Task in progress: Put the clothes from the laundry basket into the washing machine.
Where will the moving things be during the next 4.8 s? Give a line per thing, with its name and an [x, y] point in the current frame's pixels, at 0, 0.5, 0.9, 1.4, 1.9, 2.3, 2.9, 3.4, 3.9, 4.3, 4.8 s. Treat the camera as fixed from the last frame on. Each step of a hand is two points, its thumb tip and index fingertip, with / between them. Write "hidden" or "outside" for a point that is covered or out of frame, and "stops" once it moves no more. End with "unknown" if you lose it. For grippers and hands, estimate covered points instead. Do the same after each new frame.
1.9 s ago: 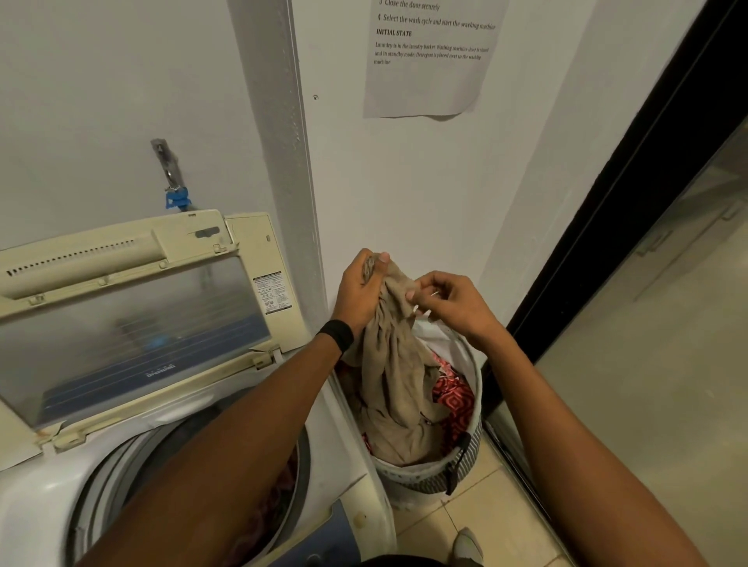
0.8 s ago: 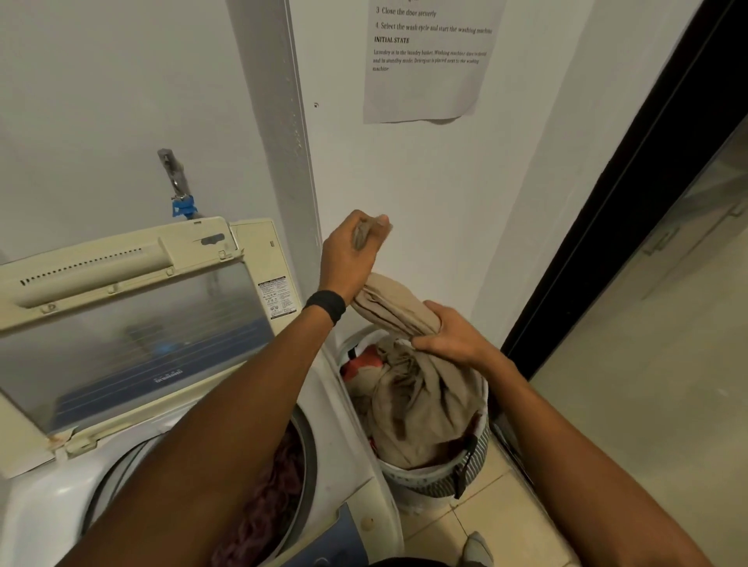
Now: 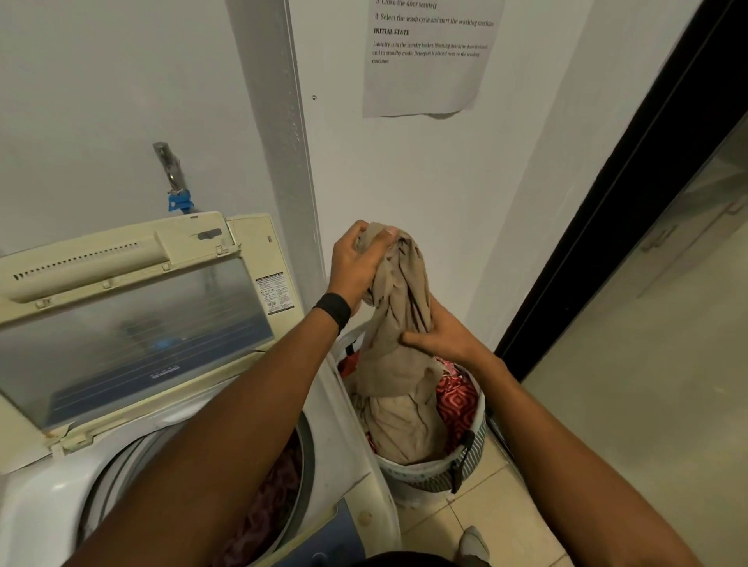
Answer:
beige cloth: [400, 304] [424, 272] [357, 297] [212, 397] [254, 465] stops
beige cloth: [403, 423] [403, 423] [403, 423] [403, 423] [403, 423] [403, 423] [403, 423] [403, 423] [461, 308] [500, 287] [522, 268]
left hand: [393, 234]/[383, 249] [415, 261]/[412, 230] [345, 266]/[346, 265] [151, 384]/[173, 368] [148, 432]/[143, 401] [249, 370]/[257, 355] [381, 356]/[384, 357] [346, 377]/[341, 373] [386, 344]/[389, 326] [393, 323]/[381, 316] [370, 283]/[372, 300]
right hand: [395, 334]/[404, 289] [438, 244]/[448, 246] [368, 267]/[349, 260] [197, 392]/[197, 360] [184, 450]/[168, 428] [268, 390]/[263, 373] [402, 350]/[395, 341] [412, 355]/[408, 350] [397, 355]/[389, 328] [402, 319]/[402, 318] [411, 294]/[406, 299]

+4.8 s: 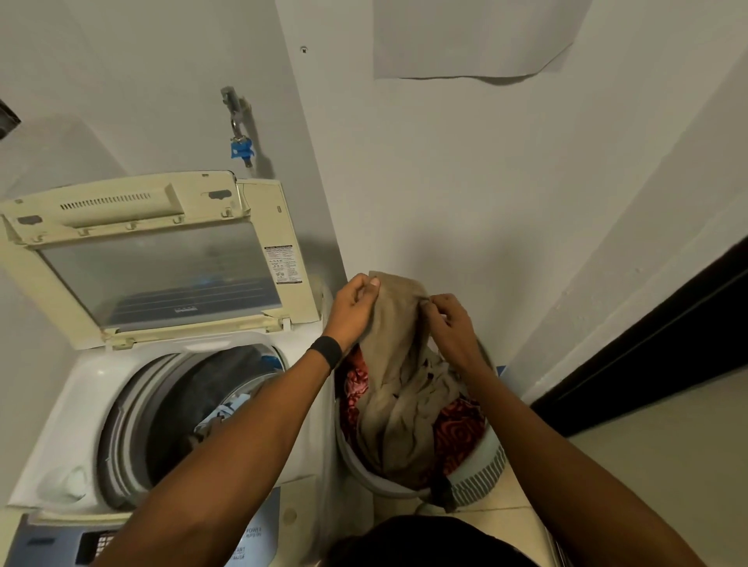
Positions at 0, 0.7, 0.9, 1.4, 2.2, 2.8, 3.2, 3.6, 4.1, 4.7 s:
beige cloth: [397, 380] [394, 381] [395, 382] [397, 373] [383, 348] [400, 349] [392, 347] [402, 347] [384, 337] [436, 352]
left hand: [376, 281]/[374, 300] [377, 271]/[384, 289] [374, 268]/[374, 289] [392, 265]/[391, 288] [376, 236]/[375, 259] [415, 257]/[401, 260] [371, 241]/[362, 267] [429, 249]/[416, 249] [375, 187]/[384, 221] [410, 273]/[402, 257]
right hand: [426, 304]/[419, 309] [390, 323]/[398, 334] [408, 322]/[404, 336] [401, 286]/[408, 300] [384, 307]/[406, 295] [404, 264]/[402, 276] [439, 275]/[439, 272] [423, 260]/[412, 242] [364, 344]/[371, 305] [415, 292]/[424, 264]

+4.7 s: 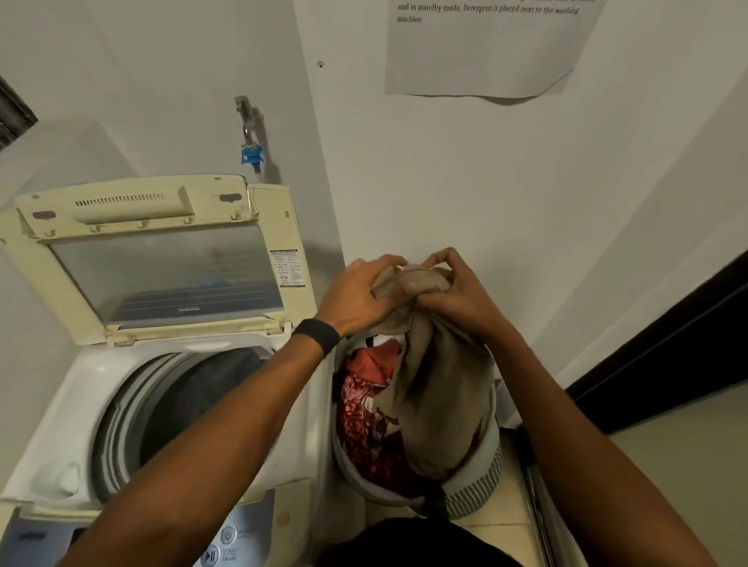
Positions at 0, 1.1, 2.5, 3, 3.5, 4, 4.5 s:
beige cloth: [435, 357] [420, 302] [260, 334] [215, 426] [232, 427] stops
left hand: [412, 279]/[405, 264] [433, 286]/[423, 250] [194, 314]/[194, 322] [135, 394]/[145, 371] [195, 361]/[205, 353] [319, 355]/[329, 350] [394, 357]/[404, 352]
right hand: [416, 299]/[425, 272] [422, 253]/[411, 258] [225, 319]/[234, 291] [156, 413]/[170, 406] [195, 380]/[201, 370] [330, 361]/[333, 353] [422, 364]/[418, 357]

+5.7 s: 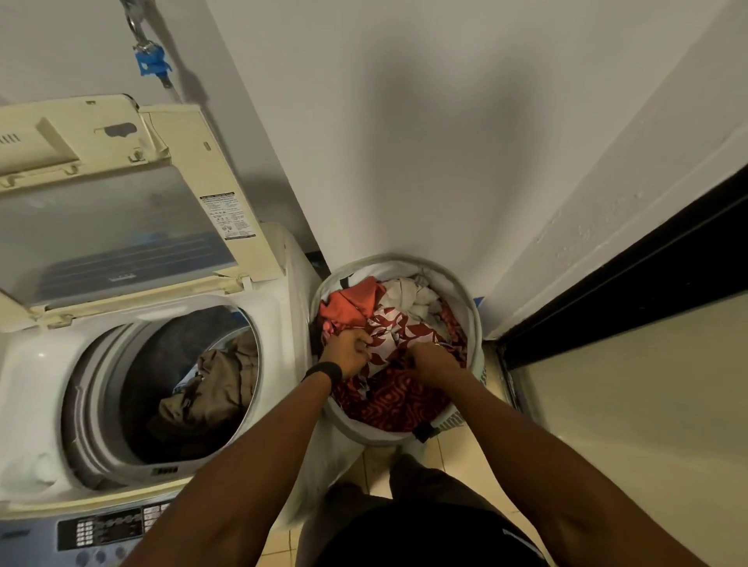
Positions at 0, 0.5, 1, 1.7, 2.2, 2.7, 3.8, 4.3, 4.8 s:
red and white patterned curtain: [392, 362] [396, 360] [387, 348] [390, 364] [387, 363] [394, 372] [386, 380] [366, 388] [353, 385]
left hand: [363, 356]/[371, 348] [374, 339]/[373, 337] [359, 303]/[351, 289] [385, 312]/[388, 323] [400, 368]/[417, 363] [373, 340]/[358, 335] [367, 314]/[360, 305] [333, 287]/[332, 274] [305, 249]/[314, 277]
right hand: [410, 366]/[410, 363] [424, 364]/[432, 358] [410, 307]/[416, 292] [443, 387]/[432, 353] [399, 350]/[398, 325] [426, 340]/[428, 331] [367, 297]/[340, 261] [360, 307]/[354, 296] [383, 273]/[407, 293]

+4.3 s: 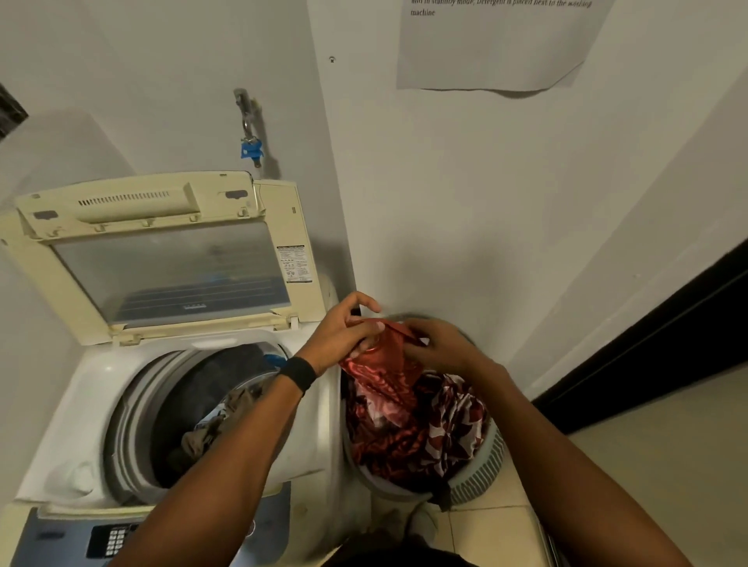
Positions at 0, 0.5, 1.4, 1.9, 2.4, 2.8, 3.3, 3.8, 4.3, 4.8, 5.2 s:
red and white patterned curtain: [403, 409] [401, 402] [392, 403] [388, 405] [390, 398] [392, 403] [387, 403] [380, 388] [380, 401] stops
left hand: [378, 326]/[377, 315] [358, 293]/[360, 317] [356, 290]/[361, 286] [375, 313]/[384, 291] [361, 299]/[367, 286] [378, 295]/[373, 279] [369, 299]/[365, 280] [345, 282]/[346, 267] [364, 289]/[372, 288] [352, 288]/[367, 284] [353, 302]/[362, 278]
right hand: [397, 347]/[392, 338] [419, 319]/[438, 338] [402, 367]/[398, 353] [375, 315]/[394, 316] [407, 324]/[428, 328] [400, 291]/[397, 316] [368, 322]/[389, 308] [394, 342]/[390, 338] [366, 314]/[362, 312] [373, 300]/[376, 301] [362, 332]/[365, 332]

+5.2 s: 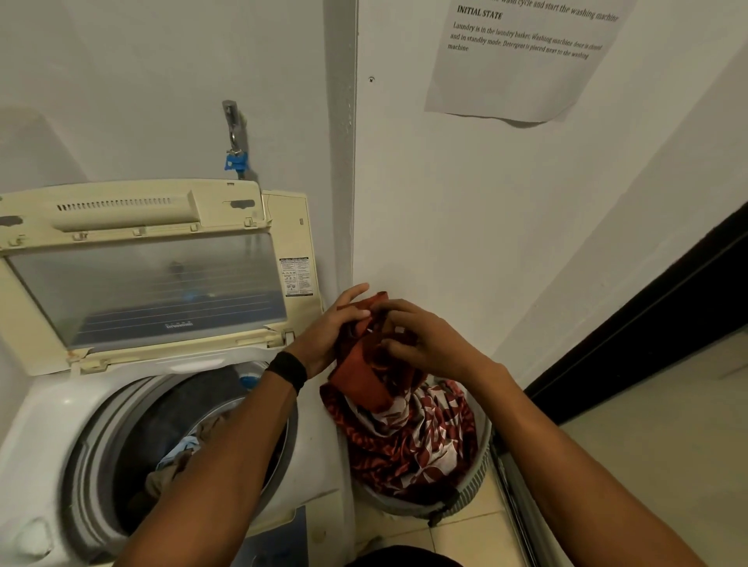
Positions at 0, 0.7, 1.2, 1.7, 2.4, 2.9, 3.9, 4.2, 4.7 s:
red and white patterned curtain: [403, 409] [400, 409] [401, 408] [399, 402] [400, 407] [397, 403] [386, 395] [386, 400] [382, 396]
left hand: [369, 311]/[372, 289] [365, 325]/[370, 290] [360, 296]/[365, 290] [371, 298]/[377, 291] [368, 312]/[381, 301] [369, 334]/[378, 300] [370, 295]/[364, 281] [381, 305]/[377, 290] [369, 325]/[367, 291]
right hand: [385, 341]/[388, 340] [384, 349]/[381, 344] [375, 350]/[373, 346] [388, 326]/[388, 323] [379, 327]/[377, 321] [384, 330]/[409, 309] [383, 320]/[382, 301] [373, 333]/[374, 313] [392, 375]/[393, 351]

